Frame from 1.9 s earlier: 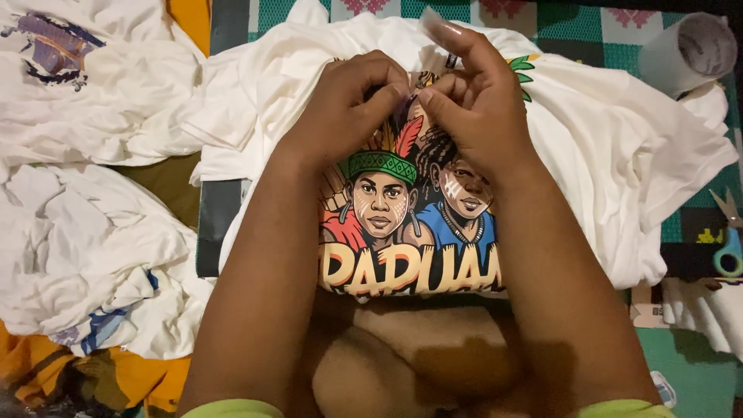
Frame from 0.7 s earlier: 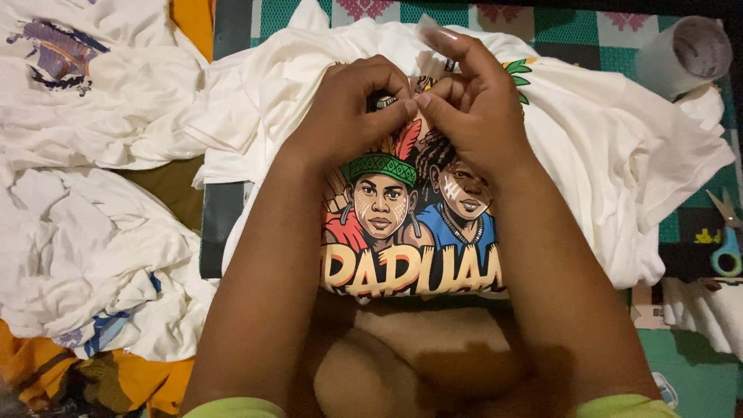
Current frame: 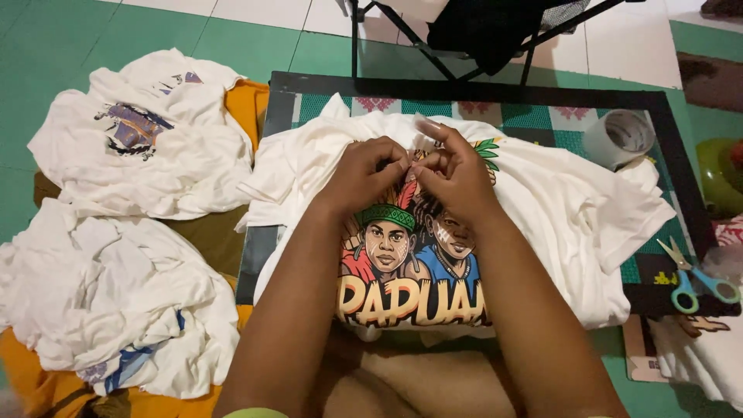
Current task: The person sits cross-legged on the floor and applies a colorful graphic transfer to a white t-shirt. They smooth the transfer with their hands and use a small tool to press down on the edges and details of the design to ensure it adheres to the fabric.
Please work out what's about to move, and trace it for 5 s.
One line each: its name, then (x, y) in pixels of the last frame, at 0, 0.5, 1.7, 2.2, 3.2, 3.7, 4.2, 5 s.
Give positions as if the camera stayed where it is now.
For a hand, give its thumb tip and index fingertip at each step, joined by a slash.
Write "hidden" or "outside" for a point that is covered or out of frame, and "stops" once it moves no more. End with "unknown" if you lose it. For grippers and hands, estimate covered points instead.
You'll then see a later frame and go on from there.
small piece of clear tape: (427, 127) (426, 125) (447, 207) (384, 245) (438, 245) (456, 235) (466, 220) (475, 219)
left hand: (406, 165)/(404, 171) (408, 168)/(403, 172) (381, 229)/(382, 203) (384, 285)/(357, 208) (380, 291)/(348, 210) (380, 291)/(349, 207) (389, 265)/(349, 207) (380, 259)/(349, 206)
right hand: (420, 174)/(424, 127) (419, 174)/(424, 129) (432, 263)/(446, 203) (372, 293)/(372, 239) (411, 291)/(425, 236) (429, 286)/(447, 236) (443, 263)/(460, 216) (446, 265)/(468, 215)

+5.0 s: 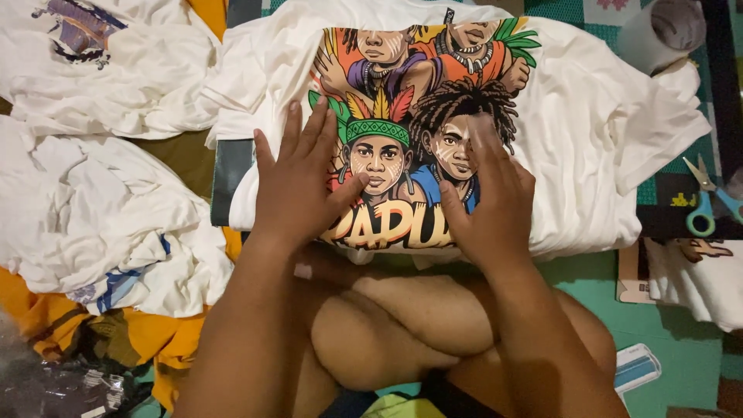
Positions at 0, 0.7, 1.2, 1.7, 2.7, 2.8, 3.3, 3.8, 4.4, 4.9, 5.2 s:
small piece of clear tape: (481, 128) (520, 120) (449, 153) (463, 162) (475, 155) (486, 144) (516, 135) (495, 142) (488, 160) (499, 164) (552, 132)
left hand: (369, 176)/(334, 114) (368, 167)/(363, 121) (437, 193)/(426, 117) stops
right hand: (444, 182)/(473, 122) (458, 192)/(513, 114) (430, 194)/(438, 151) (428, 209)/(453, 158) (430, 212)/(461, 155) (430, 206)/(475, 136) (494, 187)/(518, 126) (498, 178)/(488, 142) (453, 206)/(469, 154) (451, 215)/(481, 159) (486, 185)/(541, 128)

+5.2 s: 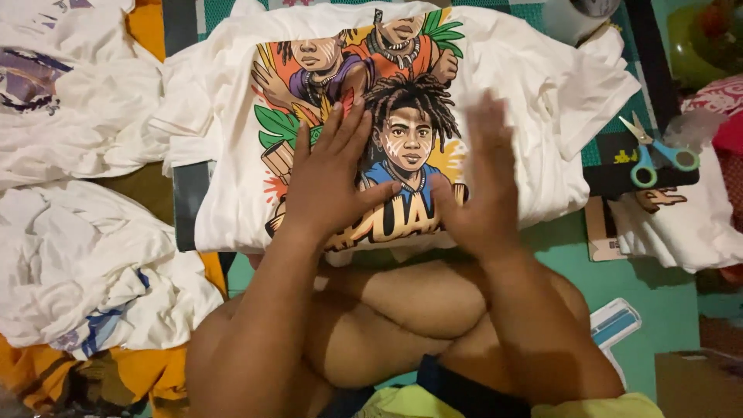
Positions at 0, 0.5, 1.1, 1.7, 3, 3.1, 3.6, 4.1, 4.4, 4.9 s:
small piece of clear tape: (481, 110) (463, 91) (399, 157) (423, 132) (445, 141) (444, 143) (442, 145) (412, 138) (279, 178) (296, 186)
left hand: (398, 185)/(371, 112) (397, 186)/(371, 112) (398, 198)/(370, 111) (399, 198)/(371, 112) (292, 222)/(266, 135) stops
right hand: (432, 170)/(469, 109) (432, 153)/(457, 85) (382, 213)/(389, 157) (387, 204)/(415, 136) (418, 184)/(434, 134) (419, 185)/(433, 133) (419, 188)/(432, 135) (378, 184)/(400, 145) (260, 241)/(275, 182) (272, 245)/(283, 181)

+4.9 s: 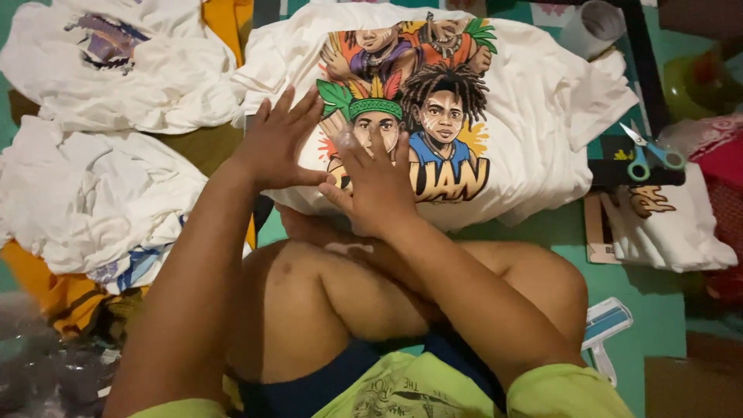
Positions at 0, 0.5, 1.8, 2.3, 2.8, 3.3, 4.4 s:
small piece of clear tape: (346, 142) (352, 137) (477, 99) (454, 100) (447, 105) (447, 107) (437, 111)
left hand: (331, 181)/(323, 104) (332, 179)/(321, 104) (336, 180)/(319, 100) (314, 114)/(304, 94) (279, 112)/(296, 120) (291, 122)/(301, 121) (304, 115)/(306, 118)
right hand: (319, 189)/(334, 138) (323, 184)/(341, 134) (455, 140)/(470, 95) (436, 146)/(447, 97) (433, 146)/(440, 109) (432, 144)/(439, 110) (433, 144)/(434, 112)

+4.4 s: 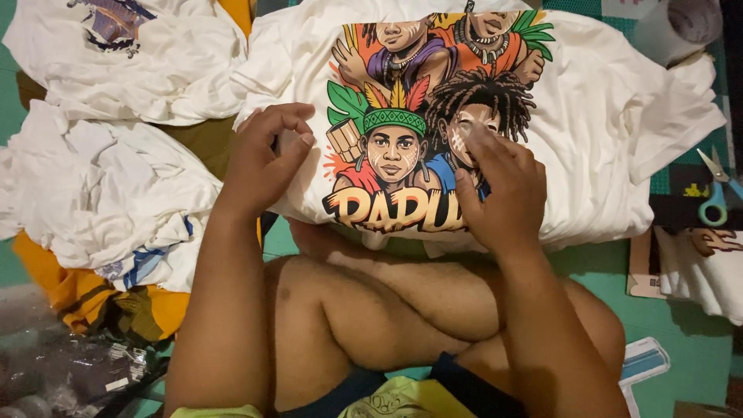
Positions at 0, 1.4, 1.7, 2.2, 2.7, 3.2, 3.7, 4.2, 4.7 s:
small piece of clear tape: (468, 132) (377, 149) (388, 139) (396, 129) (394, 152) (399, 150) stops
left hand: (308, 133)/(310, 136) (385, 189)/(365, 109) (390, 189)/(365, 108) (390, 190)/(366, 109) (390, 190)/(364, 111) (387, 187)/(365, 109) (391, 189)/(365, 110) (390, 187)/(364, 109) (380, 185)/(364, 106)
right hand: (459, 171)/(464, 133) (357, 208)/(372, 157) (360, 199)/(375, 142) (364, 198)/(382, 132) (365, 201)/(386, 156) (368, 199)/(388, 152) (367, 198)/(388, 147) (367, 197)/(390, 146) (371, 196)/(388, 140)

